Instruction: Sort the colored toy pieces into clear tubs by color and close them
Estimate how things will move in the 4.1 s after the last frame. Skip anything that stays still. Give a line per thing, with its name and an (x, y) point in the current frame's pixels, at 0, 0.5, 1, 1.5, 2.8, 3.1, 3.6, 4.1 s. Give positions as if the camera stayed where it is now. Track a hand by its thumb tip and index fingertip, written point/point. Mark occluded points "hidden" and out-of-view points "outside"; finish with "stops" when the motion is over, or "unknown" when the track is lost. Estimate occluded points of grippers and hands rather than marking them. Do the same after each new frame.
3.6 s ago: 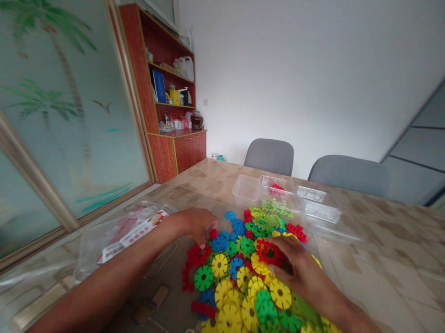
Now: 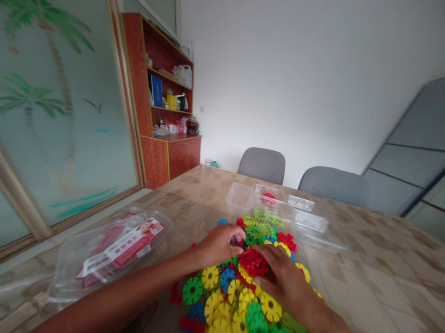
bunch of red toy pieces: (253, 263) (261, 263) (276, 193) (266, 198) stops
bunch of yellow flower discs: hidden hidden hidden hidden hidden (248, 293) (240, 286) (242, 299)
left hand: (243, 255)/(247, 245) (245, 243)/(247, 242) (245, 238)/(248, 240) (240, 235)/(245, 238) outside/(260, 321) outside/(252, 318) (242, 301)/(250, 294) (240, 320)/(253, 297)
right hand: (257, 278)/(252, 249) (260, 273)/(255, 257) (276, 194)/(276, 193) (274, 191)/(273, 191) (272, 306)/(260, 298) (282, 292)/(279, 303) (276, 305)/(273, 315) (272, 305)/(262, 273)

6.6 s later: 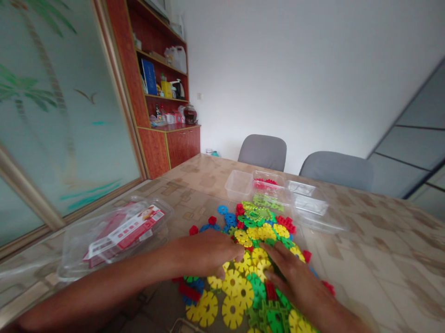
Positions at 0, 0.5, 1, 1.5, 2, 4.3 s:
bunch of yellow flower discs: (232, 273) (227, 280) (244, 292) (231, 259) (239, 254) (241, 191)
left hand: (221, 281)/(237, 263) (226, 299)/(237, 290) (223, 320)/(231, 304) (229, 270)/(240, 260) (249, 267)/(250, 258) (199, 289)/(225, 264)
right hand: (269, 272)/(259, 247) (270, 269)/(275, 273) (263, 293)/(266, 298) (260, 306)/(246, 295) (259, 294)/(264, 293) (247, 321)/(246, 323)

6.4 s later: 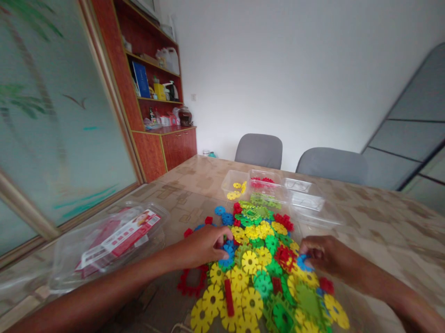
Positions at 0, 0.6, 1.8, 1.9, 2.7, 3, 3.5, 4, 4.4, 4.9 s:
bunch of blue flower discs: (305, 263) (335, 294) (325, 287) (323, 287) (246, 250) (249, 253) (244, 253) (245, 241) (275, 214) (300, 212)
blue flower disc: (227, 252) (229, 241) (230, 240) (231, 241) (200, 229) (199, 232) (206, 228) (234, 241) (273, 214) (300, 206)
left hand: (226, 256)/(233, 245) (229, 239)/(225, 237) (231, 238)/(230, 237) (232, 239)/(228, 237) (199, 230)/(206, 228) (195, 232)/(199, 228) (206, 230)/(211, 222) (236, 253)/(231, 240) (230, 223)/(230, 222) (224, 216)/(225, 215)
right hand: (306, 262)/(308, 268) (328, 286)/(334, 297) (334, 298)/(325, 292) (323, 294)/(324, 291) (247, 254)/(244, 254) (248, 258)/(245, 257) (243, 254)/(244, 255) (237, 249)/(245, 246) (274, 214)/(273, 209) (312, 199)/(310, 200)

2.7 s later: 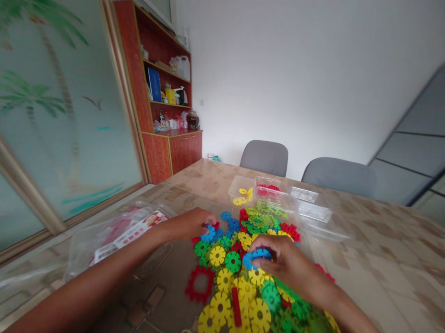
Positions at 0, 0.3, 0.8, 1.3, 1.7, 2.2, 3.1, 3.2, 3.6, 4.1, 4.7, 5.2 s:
bunch of blue flower discs: (257, 258) (259, 262) (254, 261) (256, 249) (284, 224) (310, 223) stops
blue flower disc: (208, 234) (206, 237) (214, 233) (243, 248) (281, 223) (307, 216) hidden hidden hidden hidden hidden hidden
bunch of yellow flower discs: hidden hidden hidden hidden hidden hidden hidden hidden (213, 332) (213, 332) (230, 327) (239, 293)
left hand: (207, 235)/(214, 233) (202, 236)/(207, 233) (214, 235)/(219, 228) (246, 261)/(239, 247) (240, 230)/(239, 229) (234, 222)/(234, 222) (221, 300)/(243, 251) (224, 294)/(242, 253) (227, 287)/(245, 247) (244, 308)/(259, 260) outside/(247, 319) (241, 294)/(254, 300)
right hand: (256, 262)/(253, 262) (256, 266)/(254, 265) (251, 263)/(253, 264) (247, 257)/(254, 254) (282, 223)/(281, 218) (320, 210)/(318, 211) (251, 296)/(239, 267) (251, 276)/(241, 260) (283, 258)/(276, 238) (285, 298)/(260, 254) outside/(308, 311) (303, 277)/(290, 267)

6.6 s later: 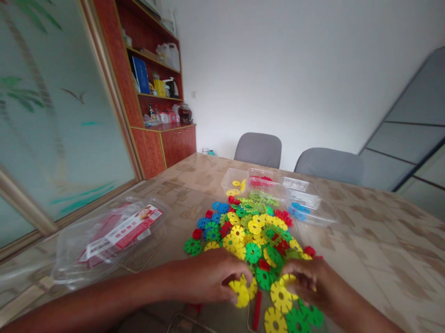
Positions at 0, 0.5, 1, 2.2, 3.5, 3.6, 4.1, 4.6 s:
bunch of yellow flower discs: (243, 290) (248, 289) (249, 292) (231, 232) (240, 183) stops
yellow flower disc: (283, 293) (282, 304) (277, 322) (240, 238) hidden hidden hidden hidden
left hand: (237, 307)/(253, 289) (241, 310)/(257, 283) (241, 307)/(251, 293) (227, 234)/(229, 229) unknown
right hand: (285, 283)/(288, 290) (294, 304)/(290, 297) outside/(278, 329) (245, 240)/(240, 236) (297, 238)/(294, 240) (297, 247)/(293, 249) (280, 268)/(270, 254) (282, 247)/(285, 256)

